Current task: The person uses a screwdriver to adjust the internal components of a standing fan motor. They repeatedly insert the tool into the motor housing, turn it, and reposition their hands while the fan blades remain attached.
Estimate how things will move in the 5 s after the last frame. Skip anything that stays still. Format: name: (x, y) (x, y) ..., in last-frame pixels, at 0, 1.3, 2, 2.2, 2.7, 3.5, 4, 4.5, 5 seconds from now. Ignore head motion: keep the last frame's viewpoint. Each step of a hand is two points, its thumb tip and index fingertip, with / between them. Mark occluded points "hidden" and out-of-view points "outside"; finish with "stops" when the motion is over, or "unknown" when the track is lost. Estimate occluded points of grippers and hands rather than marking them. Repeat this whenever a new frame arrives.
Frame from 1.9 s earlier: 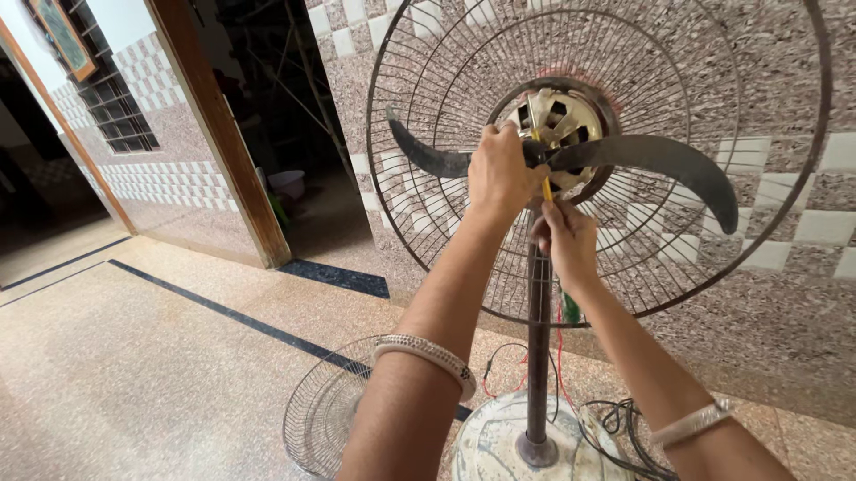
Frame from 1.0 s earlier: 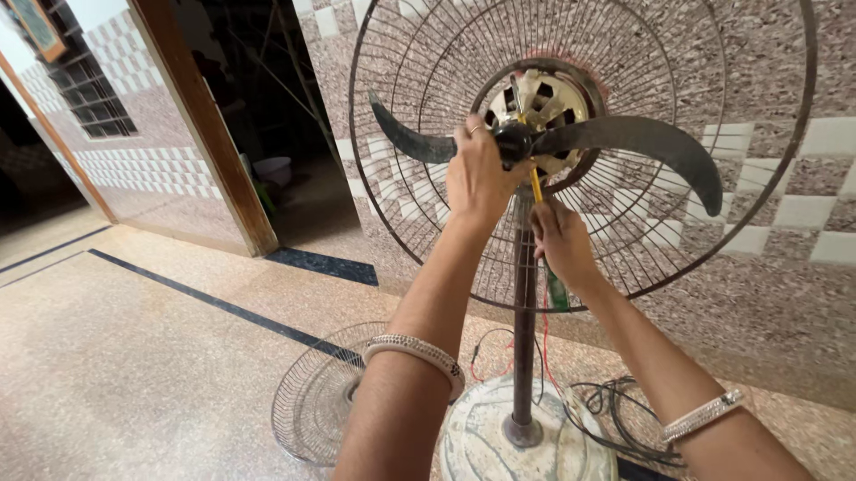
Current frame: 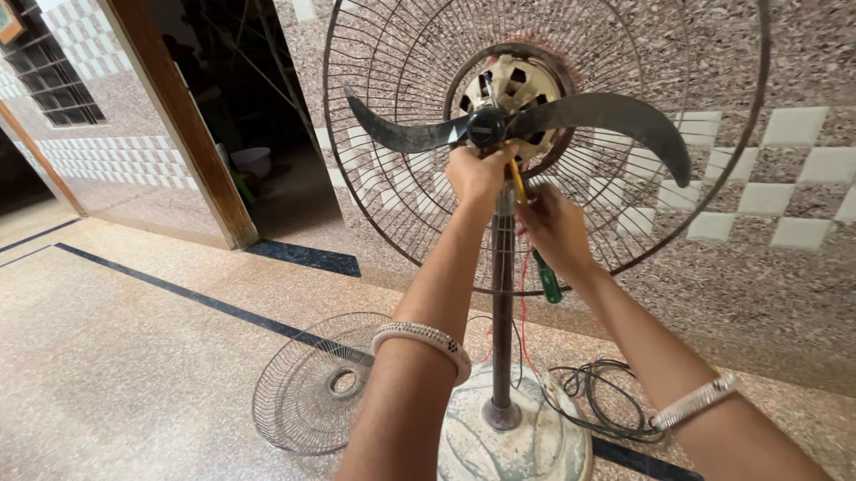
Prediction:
yellow screwdriver with green handle: (520, 191) (521, 154) (535, 151) (568, 159) (550, 162) (547, 176) (557, 235) (575, 219) (452, 176)
left hand: (514, 152)/(503, 162) (506, 147)/(494, 156) (483, 148)/(476, 142) (509, 131)/(460, 94) (513, 142)/(480, 107) (491, 143)/(474, 101) (495, 142)/(482, 101) (506, 155)/(469, 104) (354, 144)/(347, 123)
right hand: (520, 201)/(517, 201) (519, 151)/(514, 151) (524, 143)/(515, 152) (532, 137)/(530, 142) (523, 145)/(535, 132) (528, 134)/(520, 153) (545, 192)/(543, 219) (556, 210)/(559, 232) (421, 138)/(426, 141)

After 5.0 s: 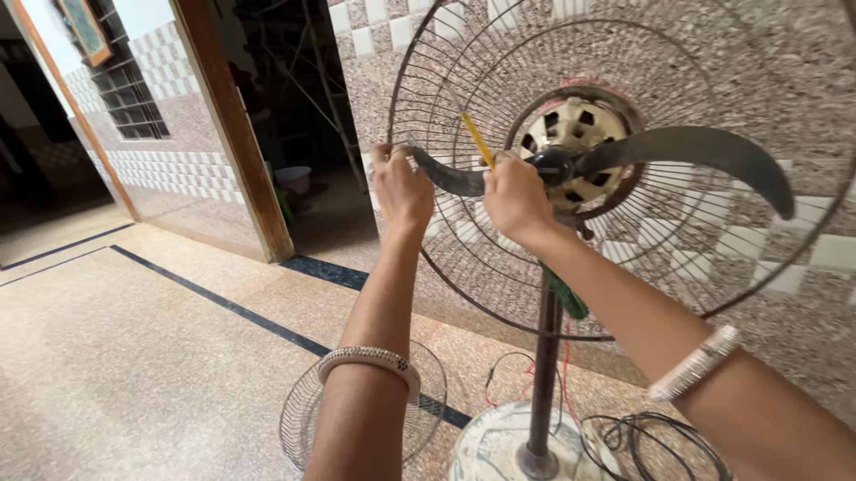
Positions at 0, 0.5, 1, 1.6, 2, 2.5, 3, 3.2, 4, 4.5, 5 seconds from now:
yellow screwdriver with green handle: (514, 208) (512, 200) (530, 226) (632, 201) (631, 199) (618, 162) (615, 160) (613, 160) (630, 192) (620, 167) (613, 175)
black two-blade fan propeller: (551, 166) (571, 165) (566, 160) (553, 164) (550, 169) (562, 170) (559, 167) (557, 167) (557, 168) (544, 155) (542, 156)
left hand: (415, 170)/(410, 150) (413, 158)/(408, 147) (447, 200)/(443, 182) (564, 185)/(530, 141) (543, 184)/(567, 148) (560, 171)/(571, 151) (557, 188)/(563, 160) (563, 198)/(564, 160) (541, 182)/(572, 137) (568, 163)/(506, 145) (569, 172)/(527, 129)
right hand: (485, 169)/(489, 172) (495, 198)/(502, 201) (513, 229)/(517, 223) (591, 180)/(611, 162) (591, 188)/(593, 182) (580, 164)/(591, 116) (589, 170)/(605, 120) (588, 167)/(603, 123) (576, 169)/(598, 140) (564, 137)/(589, 152) (561, 146)/(568, 158)

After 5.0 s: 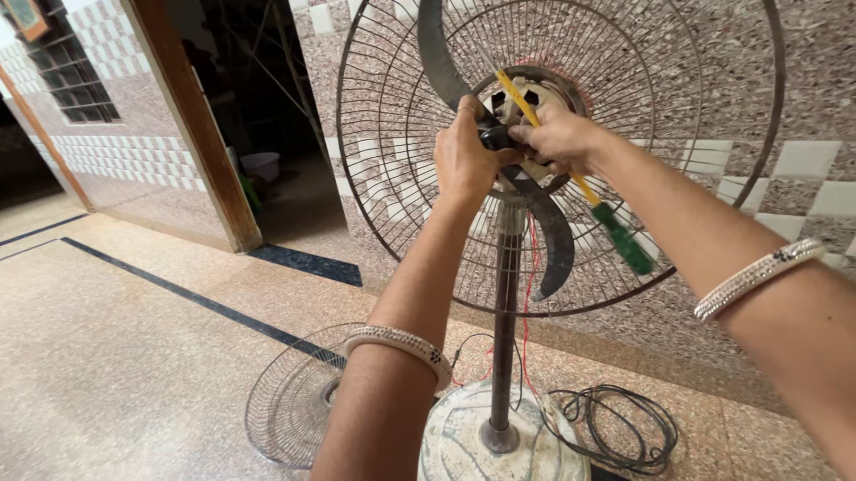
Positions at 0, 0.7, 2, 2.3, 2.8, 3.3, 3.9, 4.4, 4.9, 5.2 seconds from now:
yellow screwdriver with green handle: (562, 160) (577, 165) (561, 154) (569, 171) (576, 163) (558, 157) (580, 144) (681, 162) stops
black two-blade fan propeller: (495, 140) (506, 145) (503, 146) (504, 144) (508, 145) (509, 152) (503, 142) (501, 146) stops
left hand: (520, 156)/(481, 114) (510, 171)/(488, 104) (498, 141)/(490, 118) (503, 152)/(501, 121) (506, 155)/(505, 124) (507, 154)/(503, 127) (530, 173)/(489, 129) (523, 164)/(478, 114) (519, 157)/(506, 111) (522, 154)/(511, 120)
right hand: (515, 132)/(522, 144) (526, 156)/(533, 161) (528, 163)/(537, 158) (522, 160)/(520, 172) (530, 167)/(533, 173) (532, 168)/(533, 166) (540, 128)/(548, 103) (604, 153)/(585, 149) (579, 147)/(582, 139) (573, 153)/(578, 144)

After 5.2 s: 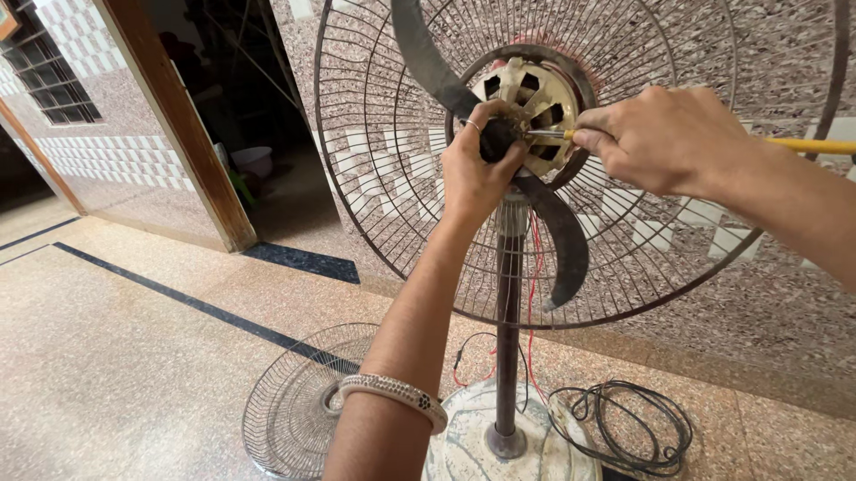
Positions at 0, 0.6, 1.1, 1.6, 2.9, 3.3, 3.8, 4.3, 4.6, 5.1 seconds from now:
yellow screwdriver with green handle: (709, 142) (702, 137) (713, 106) (627, 138) (673, 75) (675, 86) (693, 149) (590, 150) (597, 158) (610, 163)
left hand: (522, 145)/(507, 105) (525, 151)/(515, 105) (518, 157)/(509, 88) (522, 159)/(515, 98) (524, 152)/(416, 104) (521, 151)/(469, 108) (522, 148)/(468, 99) (520, 167)/(473, 89) (509, 145)/(507, 84) (519, 154)/(533, 141)
right hand: (580, 141)/(585, 130) (588, 139)/(593, 130) (560, 136)/(564, 131) (540, 146)/(541, 156) (547, 119)/(552, 111) (554, 121)/(563, 124) (530, 139)/(553, 162) (538, 153)/(540, 178) (554, 153)/(563, 177) (551, 158)/(564, 180)

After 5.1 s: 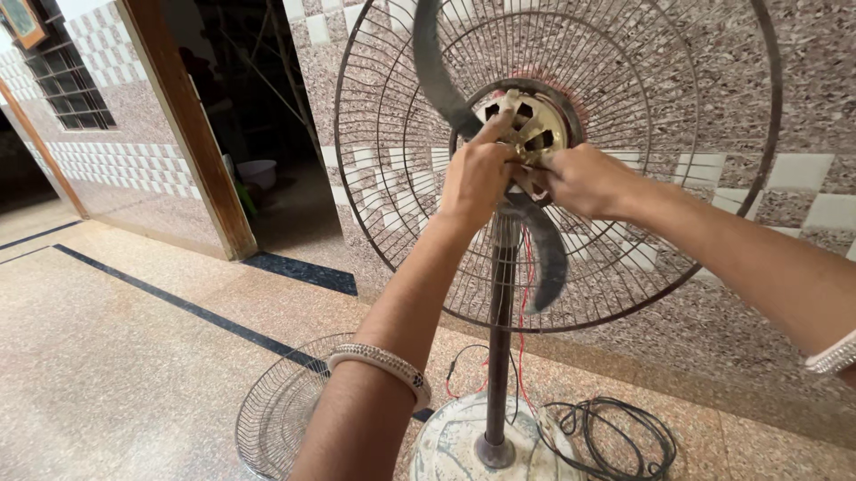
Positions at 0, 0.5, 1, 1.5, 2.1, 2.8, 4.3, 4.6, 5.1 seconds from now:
yellow screwdriver with green handle: (588, 180) (629, 176) (694, 164) (682, 194) (689, 199) (690, 204) (696, 168) (674, 181) (689, 185)
left hand: (508, 171)/(521, 159) (515, 173)/(474, 148) (508, 183)/(471, 138) (504, 183)/(464, 122) (509, 183)/(459, 125) (508, 185)/(460, 127) (506, 187)/(477, 129) (512, 192)/(489, 130) (531, 169)/(500, 133)
right hand: (536, 175)/(549, 195) (574, 159)/(569, 157) (565, 164)/(582, 172) (559, 176)/(595, 203) (552, 184)/(559, 181) (551, 186)/(558, 182) (572, 166)/(554, 154) (545, 188)/(546, 176) (587, 166)/(572, 156)

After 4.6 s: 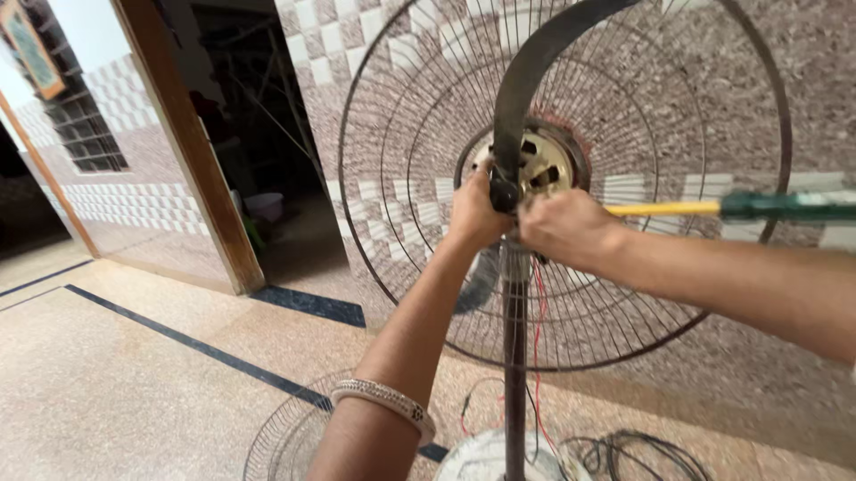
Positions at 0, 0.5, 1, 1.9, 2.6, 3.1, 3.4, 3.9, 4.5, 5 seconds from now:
yellow screwdriver with green handle: (679, 208) (696, 213) (677, 256) (687, 244) (694, 234) (704, 209) (706, 219) (702, 225) stops
left hand: (514, 218)/(489, 156) (533, 197)/(500, 159) (496, 134)/(483, 144) (501, 135)/(487, 148) (501, 137)/(487, 159) (506, 138)/(491, 167) (508, 138)/(488, 167) (504, 138)/(491, 167) stops
right hand: (547, 215)/(547, 203) (590, 194)/(574, 183) (551, 220)/(559, 207) (541, 216)/(548, 202) (549, 214)/(556, 205) (572, 206)/(581, 209) (563, 210)/(573, 207) (554, 212)/(562, 201) (552, 214)/(555, 206) (551, 214)/(551, 203)

